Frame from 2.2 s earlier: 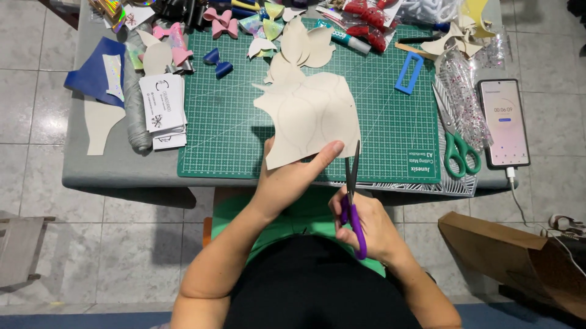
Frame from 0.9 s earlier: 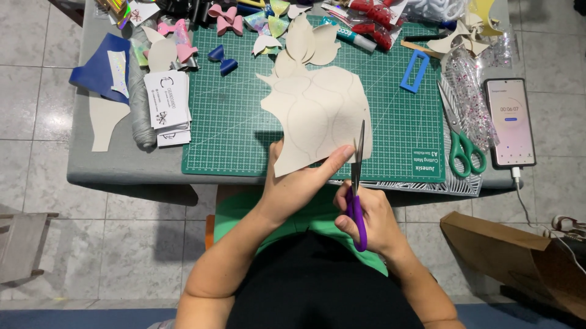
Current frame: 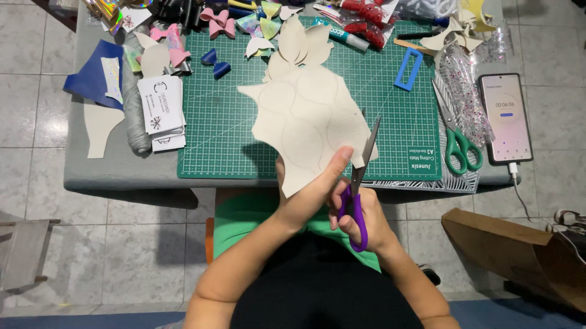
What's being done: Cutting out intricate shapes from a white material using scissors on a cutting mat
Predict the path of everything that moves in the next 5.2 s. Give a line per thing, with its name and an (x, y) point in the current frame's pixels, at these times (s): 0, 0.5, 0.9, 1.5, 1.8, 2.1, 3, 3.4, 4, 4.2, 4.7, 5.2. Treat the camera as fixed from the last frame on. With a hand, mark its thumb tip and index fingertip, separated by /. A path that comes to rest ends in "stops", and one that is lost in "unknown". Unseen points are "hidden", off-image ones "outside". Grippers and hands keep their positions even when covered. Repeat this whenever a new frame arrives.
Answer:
left hand: (357, 149)/(340, 189) (351, 156)/(338, 197) (350, 159)/(340, 199) (351, 160)/(340, 188) (349, 157)/(342, 193) (349, 150)/(340, 191) (351, 161)/(325, 157) (351, 156)/(312, 133) (347, 165)/(314, 147) (347, 164)/(306, 146) (355, 169)/(301, 146) (353, 175)/(304, 148)
right hand: (340, 222)/(334, 212) (336, 226)/(323, 214) (337, 227)/(325, 218) (340, 228)/(328, 211) (349, 224)/(335, 214) (340, 223)/(337, 217) (347, 227)/(341, 218) (340, 230)/(341, 223) (349, 233)/(338, 216) (349, 234)/(341, 221) (352, 239)/(347, 223) (354, 239)/(350, 223)

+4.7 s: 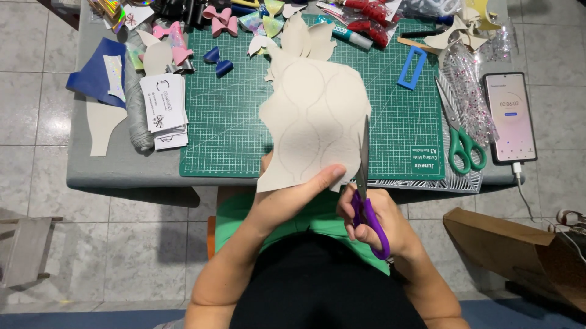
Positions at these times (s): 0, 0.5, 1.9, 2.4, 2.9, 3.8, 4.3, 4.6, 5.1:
purple-handled scissors: (363, 190) (364, 191) (368, 198) (369, 201) (369, 201) (367, 203) (362, 207) (364, 194) (366, 186)
white sheet with traced shapes: (315, 123) (318, 124) (326, 128) (328, 129) (328, 131) (328, 132) (328, 140) (334, 127) (335, 143)
left hand: (358, 168)/(303, 145) (356, 174)/(306, 147) (335, 184)/(309, 168) (335, 185)/(310, 169) (333, 188)/(308, 170) (324, 191)/(306, 174) (314, 186)/(325, 144) (334, 153)/(313, 150) (337, 159)/(303, 179)
right hand: (354, 238)/(349, 222) (356, 238)/(352, 222) (361, 237)/(363, 222) (359, 241)/(367, 227) (360, 243)/(371, 229) (355, 244)/(369, 231) (347, 240)/(367, 230) (346, 220)/(361, 224) (335, 223)/(342, 224)

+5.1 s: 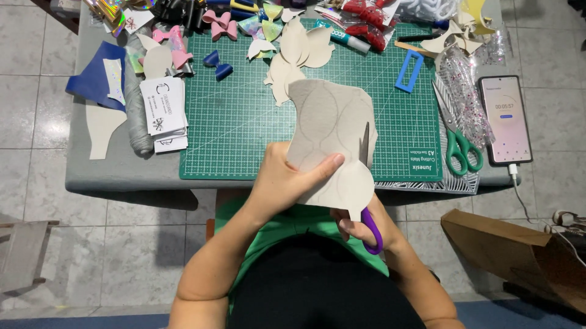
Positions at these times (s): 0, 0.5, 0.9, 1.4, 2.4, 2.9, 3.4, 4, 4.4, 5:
purple-handled scissors: (365, 187) (368, 188) (366, 188) (366, 189) (375, 172) (374, 172) (376, 173) (371, 174) (372, 176) (369, 180)
white sheet with traced shapes: (334, 144) (334, 150) (334, 150) (331, 151) (344, 166) (342, 166) (344, 169) (337, 163) (338, 168) (331, 164)
left hand: (336, 160)/(302, 180) (337, 167)/(300, 188) (338, 166)/(299, 188) (321, 153)/(332, 146) (363, 154)/(349, 158) (360, 150)/(346, 158) (356, 163)/(345, 157) (356, 153)/(344, 144) (353, 156)/(339, 152) (339, 159)/(326, 156)
right hand: (335, 224)/(342, 225) (339, 216)/(347, 220) (337, 216)/(347, 229) (335, 211)/(350, 225) (335, 214)/(336, 219) (339, 217)/(342, 220) (344, 213)/(349, 214) (346, 219)/(353, 216) (350, 215)/(359, 211) (349, 217)/(366, 213)

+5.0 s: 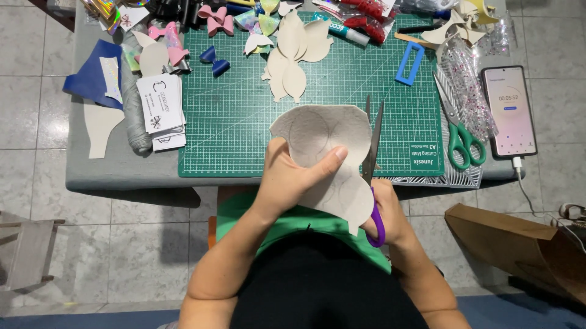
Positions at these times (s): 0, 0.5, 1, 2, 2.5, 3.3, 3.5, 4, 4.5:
purple-handled scissors: (370, 175) (370, 175) (370, 178) (371, 178) (373, 180) (374, 183) (374, 182) (379, 184) (382, 186)
left hand: (338, 155)/(325, 152) (368, 150)/(323, 158) (366, 142)/(325, 156) (345, 149)/(330, 155) (335, 154)/(319, 167) (335, 146)/(307, 170) (334, 147)/(306, 171) (334, 151)/(307, 174) (335, 153)/(308, 173)
right hand: (350, 214)/(367, 209) (347, 213)/(355, 198) (350, 214)/(358, 204) (350, 210)/(361, 206) (353, 209)/(367, 211) (356, 213)/(372, 210) (357, 214)/(372, 210) (365, 218)/(382, 216) (370, 215)/(385, 215)

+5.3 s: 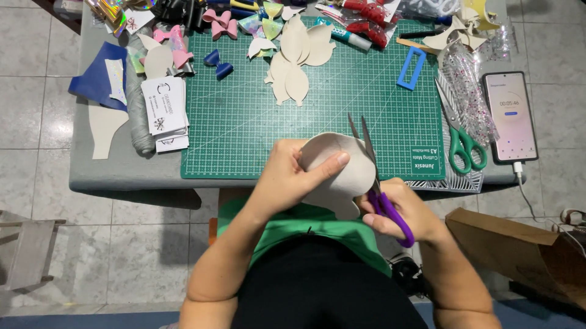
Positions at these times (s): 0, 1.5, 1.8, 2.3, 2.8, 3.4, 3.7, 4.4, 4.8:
purple-handled scissors: (377, 187) (395, 148) (401, 150) (369, 146) (506, 12) (405, 124) (405, 105) (357, 191) (353, 183)
white sheet with traced shapes: (337, 172) (312, 146) (278, 154) (280, 176) (305, 181) (319, 176) (331, 124) (299, 121) (305, 126)
thin yellow offcut strip: hidden (367, 157) (367, 157) (358, 163) (479, 1) (468, 7) stops
left hand: (340, 160)/(318, 179) (319, 131)/(298, 149) (284, 132)/(261, 147) (282, 159)/(264, 161) (320, 168)/(273, 164) (321, 149)/(340, 146) (357, 170)/(354, 165) (340, 127)/(323, 116) (345, 138)/(338, 131)
right hand: (360, 220)/(373, 219) (373, 179)/(371, 182) (379, 165)/(396, 152) (389, 152)/(384, 149) (489, 8)/(494, 5) (363, 154)/(390, 146) (356, 129)/(386, 130) (346, 223)/(338, 209) (333, 213)/(336, 204)

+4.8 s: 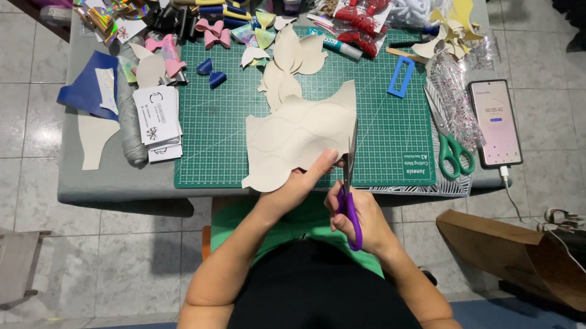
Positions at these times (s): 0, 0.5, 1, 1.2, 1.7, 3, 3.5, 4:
white sheet with traced shapes: (300, 137) (304, 138) (336, 117) (345, 119) (350, 124) (359, 130) (344, 115) (342, 116)
left hand: (340, 148)/(333, 142) (351, 152)/(332, 137) (342, 146)/(322, 145) (337, 148)/(326, 130) (337, 150)/(327, 121) (336, 147)/(332, 114) (343, 156)/(326, 120) (340, 160)/(325, 128)
right hand: (330, 223)/(332, 213) (329, 221)/(334, 218) (329, 223)/(336, 221) (327, 224)/(336, 221) (338, 233)/(343, 213) (336, 223)/(347, 215) (343, 227)/(335, 217) (346, 225)/(336, 218)

